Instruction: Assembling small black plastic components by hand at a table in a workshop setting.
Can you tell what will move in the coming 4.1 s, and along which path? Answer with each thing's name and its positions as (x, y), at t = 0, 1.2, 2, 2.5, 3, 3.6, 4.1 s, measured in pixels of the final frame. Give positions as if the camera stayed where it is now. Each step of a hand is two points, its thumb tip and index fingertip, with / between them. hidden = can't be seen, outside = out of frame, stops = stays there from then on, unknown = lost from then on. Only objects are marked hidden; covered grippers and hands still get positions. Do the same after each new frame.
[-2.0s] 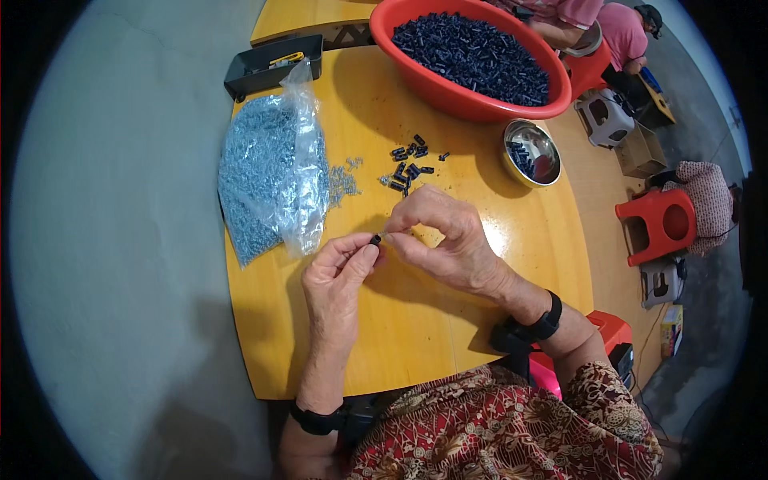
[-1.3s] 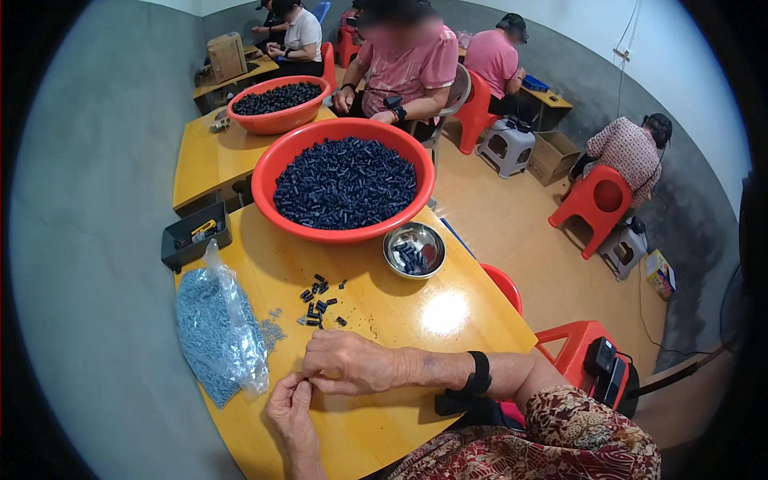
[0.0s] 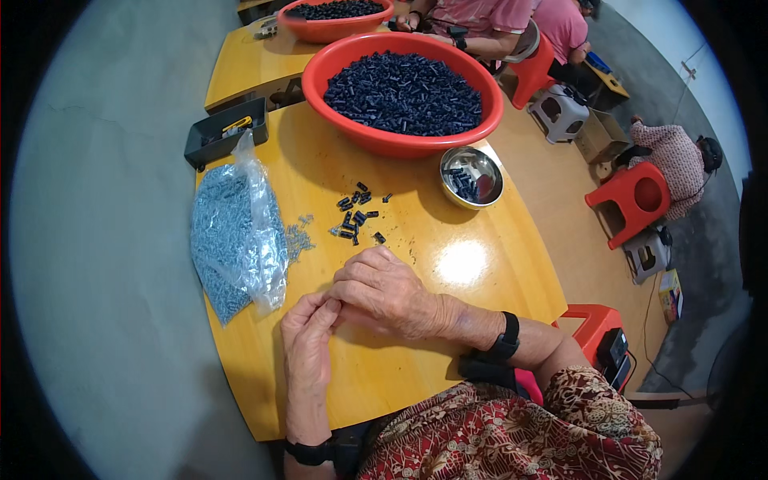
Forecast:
black plastic housing: hidden hidden (331, 294) (330, 291) (320, 288) (348, 285) (364, 281)
thin black plastic insert: hidden hidden hidden hidden (351, 256) (361, 292) (380, 289)
left hand: (332, 302)/(336, 291) (336, 300)/(339, 292) (332, 298)/(335, 294) (329, 297)/(334, 294) (320, 292)/(324, 287) (353, 295)/(345, 283) (367, 291)/(362, 280)
right hand: (348, 314)/(339, 295) (349, 310)/(344, 294) (361, 280)/(357, 266) (366, 231)/(363, 223) (361, 264)/(361, 254) (374, 298)/(371, 286) (391, 297)/(391, 285)

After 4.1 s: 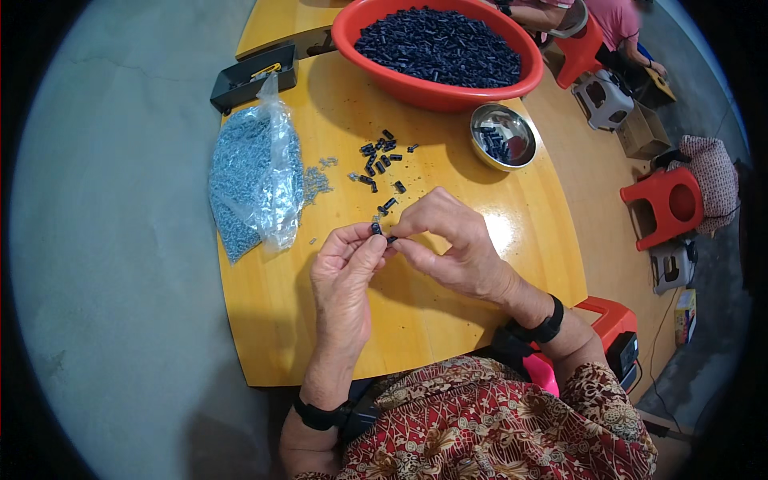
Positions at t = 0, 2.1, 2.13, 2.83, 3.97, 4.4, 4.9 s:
black plastic housing: (376, 228) (377, 229) (378, 229) (418, 232) (430, 239) (434, 240) (439, 239)
thin black plastic insert: (391, 239) hidden hidden (433, 222) (434, 230) (440, 233) (447, 230)
left hand: (377, 239)/(374, 227) (385, 232)/(385, 220) (382, 233)/(383, 221) (415, 242)/(413, 230) (424, 246)/(429, 238) (429, 246)/(435, 236) (434, 247)/(436, 237)
right hand: (402, 249)/(403, 235) (401, 251)/(406, 235) (401, 251)/(405, 235) (449, 226)/(449, 215) (460, 233)/(455, 221) (454, 241)/(453, 232) (461, 237)/(459, 229)

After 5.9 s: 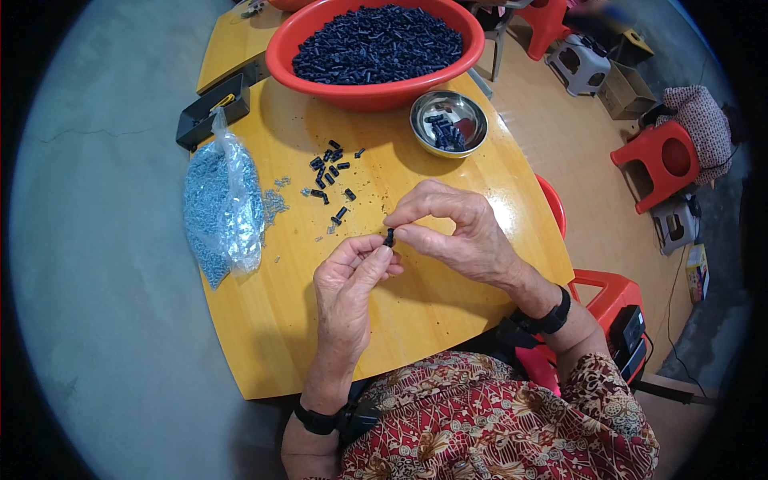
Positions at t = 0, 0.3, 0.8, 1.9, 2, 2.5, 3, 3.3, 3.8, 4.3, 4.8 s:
thin black plastic insert: (390, 233) (393, 237) (402, 235) (406, 238) (406, 240) (403, 235) (412, 233) (410, 233) (404, 238) (399, 236) (395, 234)
left hand: (381, 249)/(387, 240) (385, 249)/(390, 240) (389, 249)/(399, 239) (398, 250)/(404, 242) (397, 250)/(403, 242) (394, 248)/(399, 239) (394, 250)/(397, 240) (392, 247)/(395, 237) (395, 247)/(398, 236) (395, 252)/(398, 240) (386, 248)/(393, 238)
right hand: (405, 237)/(398, 224) (404, 243)/(408, 239) (410, 239)/(414, 231) (422, 242)/(416, 233) (421, 244)/(417, 237) (413, 242)/(412, 229) (424, 240)/(422, 228) (425, 235)/(429, 225) (417, 237)/(425, 230) (408, 250)/(418, 243) (405, 257)/(405, 232)

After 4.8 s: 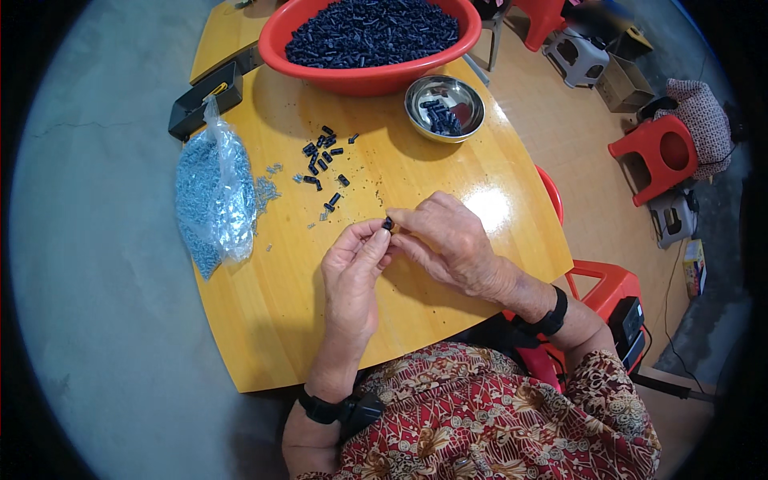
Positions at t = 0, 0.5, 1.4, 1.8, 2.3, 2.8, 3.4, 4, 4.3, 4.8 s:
black plastic housing: (386, 226) (394, 229) (395, 233) (394, 232) (403, 243) (411, 245) (407, 253) (399, 255) (394, 256) (402, 235)
thin black plastic insert: (389, 220) (394, 220) (397, 219) (394, 225) hidden hidden hidden hidden (396, 249) (408, 233)
left hand: (380, 235)/(387, 225) (374, 226)/(386, 220) (368, 229)/(387, 228) (385, 237)/(401, 238) (399, 242)/(410, 244) (407, 245)/(416, 253) (401, 234)/(403, 221) (411, 224)/(401, 192) (368, 213)/(385, 194) (390, 228)/(377, 201)
right hand: (399, 244)/(399, 217) (397, 238)/(398, 207) (399, 242)/(408, 215) (396, 246)/(408, 224) (409, 251)/(425, 237) (412, 254)/(427, 237) (408, 255)/(424, 242) (386, 282)/(395, 255) (391, 260)/(407, 240) (397, 238)/(421, 227)

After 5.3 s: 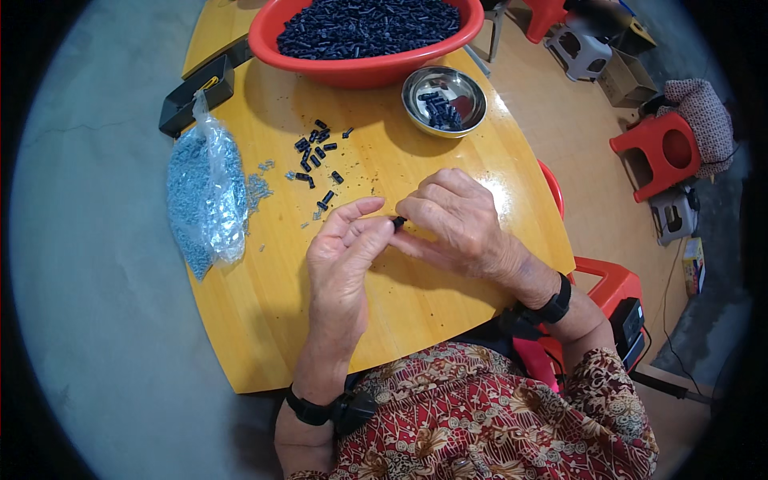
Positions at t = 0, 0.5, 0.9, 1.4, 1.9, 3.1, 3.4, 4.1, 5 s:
black plastic housing: (397, 223) (393, 228) (399, 230) (444, 150) hidden hidden hidden hidden hidden
thin black plastic insert: (402, 220) (395, 219) (401, 223) (446, 141) hidden hidden hidden hidden hidden
black plastic housing: (328, 197) (328, 197) (328, 197) (328, 197) (328, 197) (303, 227) (313, 230) hidden (311, 234)
left hand: (384, 224)/(378, 201) (374, 221)/(371, 200) (383, 223)/(380, 199) (349, 229)/(353, 212) (266, 253)/(270, 240) (297, 234)/(301, 219) (304, 236)/(307, 226) (307, 239)/(311, 227) (310, 237)/(309, 221)
right hand: (397, 232)/(410, 214) (395, 236)/(402, 214) (399, 238)/(408, 218) (433, 175)/(445, 142) (437, 180)/(433, 170) (320, 232)/(309, 220) (329, 236)/(321, 223) (331, 244)/(320, 230) (325, 247)/(322, 229)

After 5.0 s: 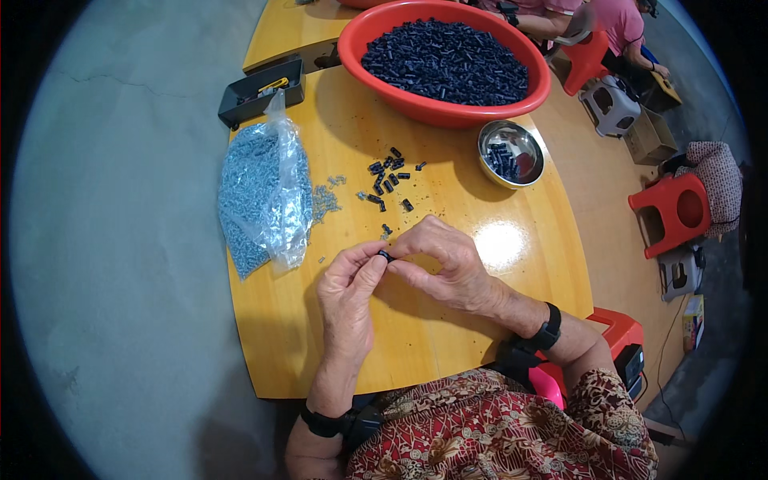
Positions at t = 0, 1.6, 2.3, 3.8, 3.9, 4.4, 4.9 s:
black plastic housing: (384, 256) (343, 198) (327, 198) (328, 202) (328, 202) (333, 197) (336, 196)
handful of black plastic parts: hidden hidden hidden (446, 62) (453, 55) (425, 72) (398, 158)
left hand: (381, 259)/(380, 243) (344, 200)/(343, 194) (325, 202)/(324, 196) (326, 206)/(327, 201) (327, 206)/(327, 202) (331, 202)/(331, 197) (335, 202)/(334, 194)
right hand: (395, 270)/(398, 254) (507, 64)/(498, 63) (462, 87)/(457, 71) (429, 56)/(440, 61) (435, 52)/(446, 61) (396, 37)/(419, 68) (356, 188)/(370, 180)

